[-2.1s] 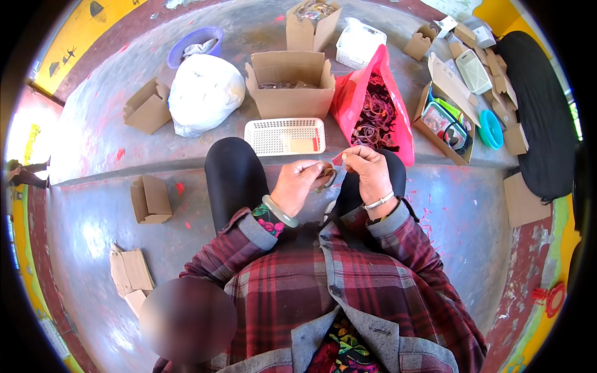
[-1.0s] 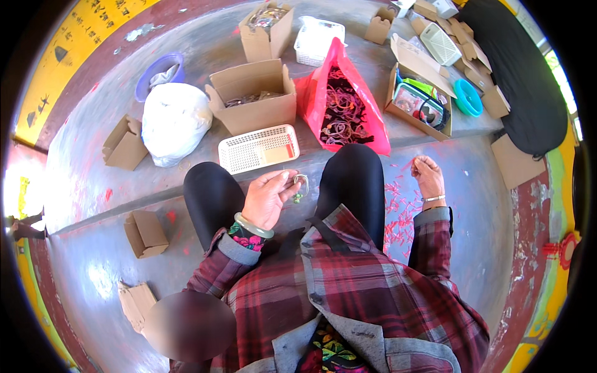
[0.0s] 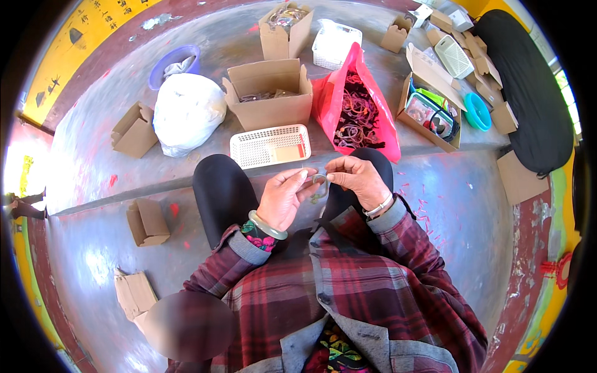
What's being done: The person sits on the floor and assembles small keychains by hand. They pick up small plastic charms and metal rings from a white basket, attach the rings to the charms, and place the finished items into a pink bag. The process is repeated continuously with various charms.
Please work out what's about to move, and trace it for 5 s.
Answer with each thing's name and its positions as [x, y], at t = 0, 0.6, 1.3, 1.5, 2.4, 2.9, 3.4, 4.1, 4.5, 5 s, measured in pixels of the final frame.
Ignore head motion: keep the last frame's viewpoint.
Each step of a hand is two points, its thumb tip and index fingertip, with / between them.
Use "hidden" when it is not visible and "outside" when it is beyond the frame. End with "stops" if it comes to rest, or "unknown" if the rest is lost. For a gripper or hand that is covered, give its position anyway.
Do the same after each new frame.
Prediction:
left hand: [300, 173]/[311, 170] [312, 180]/[317, 176] [310, 180]/[321, 178] [308, 180]/[319, 179] [308, 177]/[318, 175] [308, 174]/[317, 170] [307, 174]/[317, 171] [320, 189]/[320, 188] stops
right hand: [331, 176]/[328, 169] [326, 179]/[325, 177] [328, 182]/[321, 174] [330, 186]/[321, 178] [332, 184]/[321, 181] [329, 173]/[324, 172] [329, 175]/[327, 175] [328, 183]/[326, 182] stops

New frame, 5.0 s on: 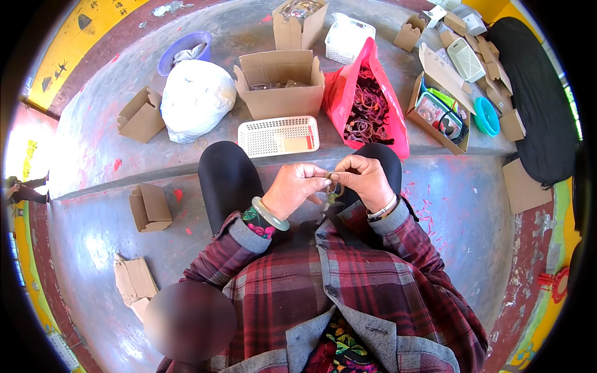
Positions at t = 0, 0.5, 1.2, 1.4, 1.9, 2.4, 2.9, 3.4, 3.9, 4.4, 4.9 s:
green-charm cord bracelet in clear packet: [333, 187] [329, 183] [332, 180] [332, 180] [333, 190] [333, 193] [334, 192] [315, 158] [316, 152] [313, 158] [315, 153]
left hand: [328, 180]/[332, 179] [322, 175]/[329, 174] [320, 169]/[322, 171] [317, 167]/[321, 170] [331, 183]/[331, 181] [328, 189]/[329, 186] [328, 183]/[330, 182] [297, 148]/[305, 150] [293, 144]/[304, 146] [302, 150]/[308, 150] [300, 146]/[307, 147]
right hand: [334, 176]/[336, 176] [344, 170]/[342, 166] [343, 165]/[345, 169] [343, 165]/[345, 170] [336, 178]/[339, 179] [333, 181]/[337, 181] [335, 176]/[338, 176] [340, 160]/[332, 163] [332, 163]/[329, 169] [328, 163]/[326, 165] [331, 160]/[327, 163]

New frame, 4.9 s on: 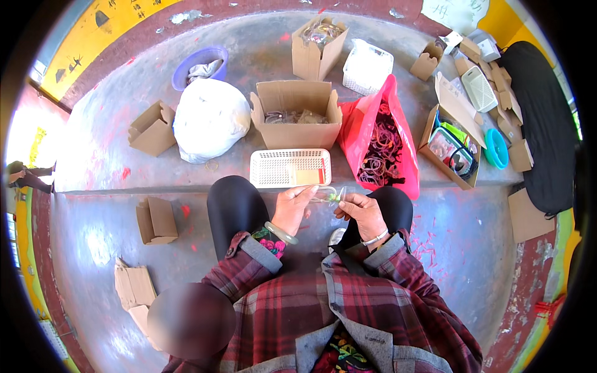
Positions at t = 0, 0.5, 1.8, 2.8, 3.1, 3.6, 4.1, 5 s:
green-charm cord bracelet in clear packet: [327, 195] [343, 155] hidden hidden hidden hidden hidden hidden
beaded cord bracelet: hidden hidden [382, 164] [386, 160] [398, 161] hidden hidden hidden
left hand: [314, 188]/[320, 188] [303, 185]/[315, 192] [303, 191]/[313, 199] [308, 192]/[317, 201] [307, 192]/[316, 201] [287, 186]/[293, 192] [303, 179]/[299, 170] [303, 173]/[298, 170]
right hand: [343, 203]/[339, 205] [364, 165]/[358, 166] [379, 166]/[383, 158] [394, 154]/[390, 150] [403, 156]/[396, 148] [396, 138]/[398, 130] [308, 234]/[305, 232] [308, 223]/[309, 220]

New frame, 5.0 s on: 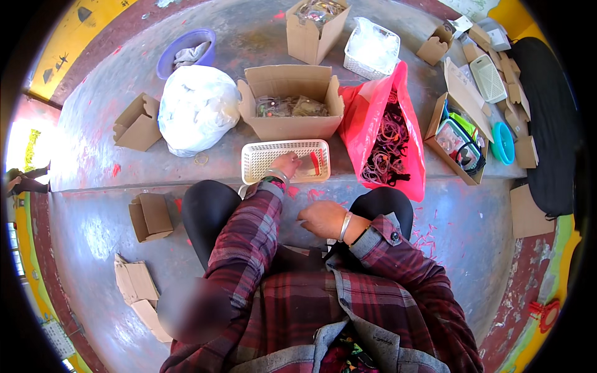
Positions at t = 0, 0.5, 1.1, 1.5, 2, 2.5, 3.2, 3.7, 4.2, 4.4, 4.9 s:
beaded cord bracelet: hidden hidden hidden hidden [328, 175] [326, 176] [325, 172] [328, 200] stops
small clear bag with red strip: [307, 165] [307, 168] [308, 168] [311, 152] [308, 157] [310, 167] [316, 162] [327, 182] [318, 179] stops
left hand: [299, 164]/[294, 160] [298, 162]/[293, 162] [299, 162]/[298, 162] [300, 150]/[301, 152] [293, 156]/[291, 156] [300, 158]/[299, 158] [309, 155]/[314, 153] [314, 192]/[317, 188] [314, 185]/[317, 185] stops
right hand: [304, 225]/[306, 221] [304, 226]/[307, 221] [306, 224]/[308, 220] [315, 194]/[316, 193] [333, 162]/[327, 168] [331, 164]/[325, 170] [334, 160]/[329, 160] [331, 193]/[327, 194] [328, 195]/[326, 194] stops

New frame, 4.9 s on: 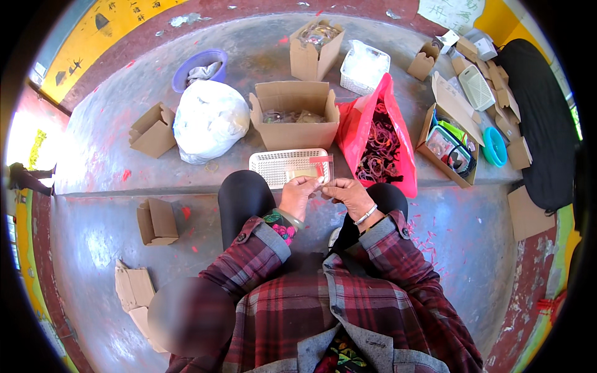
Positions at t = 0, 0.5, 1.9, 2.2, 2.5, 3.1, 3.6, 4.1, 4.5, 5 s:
beaded cord bracelet: [326, 193] [329, 192] [329, 190] [333, 188] [335, 187] [331, 186] [330, 187] [333, 183] [329, 186] [325, 189]
small clear bag with red strip: [321, 170] [327, 169] [324, 170] [328, 164] [330, 161] [326, 167] [324, 169] [320, 170] stops
right hand: [326, 189]/[323, 188] [331, 187]/[328, 186] [328, 191]/[328, 189] [332, 185]/[331, 185] [334, 183]/[333, 183] [332, 182]/[329, 182] [331, 182]/[329, 182] [338, 181]/[342, 182] [325, 191]/[330, 189] [332, 184]/[332, 184]

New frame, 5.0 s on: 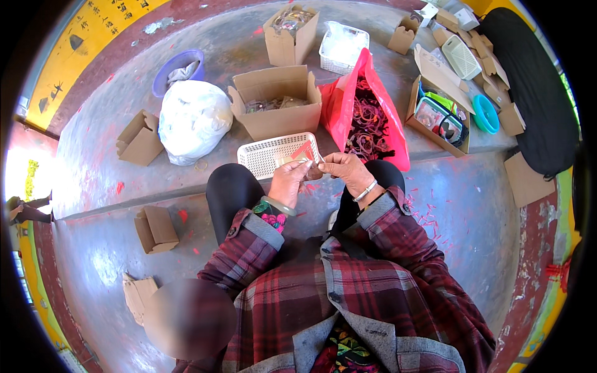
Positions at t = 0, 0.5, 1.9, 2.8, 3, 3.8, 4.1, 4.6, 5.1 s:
beaded cord bracelet: [314, 172] [315, 173] [313, 175] [319, 181] [315, 183] [316, 184] [319, 180] [313, 184] [311, 182]
small clear bag with red strip: [306, 156] [307, 158] [309, 171] [316, 177] [315, 178] [317, 181] [318, 174] [312, 174] [310, 169]
left hand: [307, 163]/[313, 166] [309, 164]/[314, 167] [312, 187]/[310, 185] [314, 191]/[314, 185] [316, 195]/[317, 188] [321, 197]/[321, 190] [319, 190]/[321, 182] [313, 172]/[316, 169] [306, 168]/[308, 166]
right hand: [321, 166]/[321, 166] [321, 173]/[324, 174] [324, 172]/[325, 170] [324, 182]/[321, 180] [323, 182]/[320, 180] [319, 188]/[316, 187] [323, 177]/[318, 174] stops

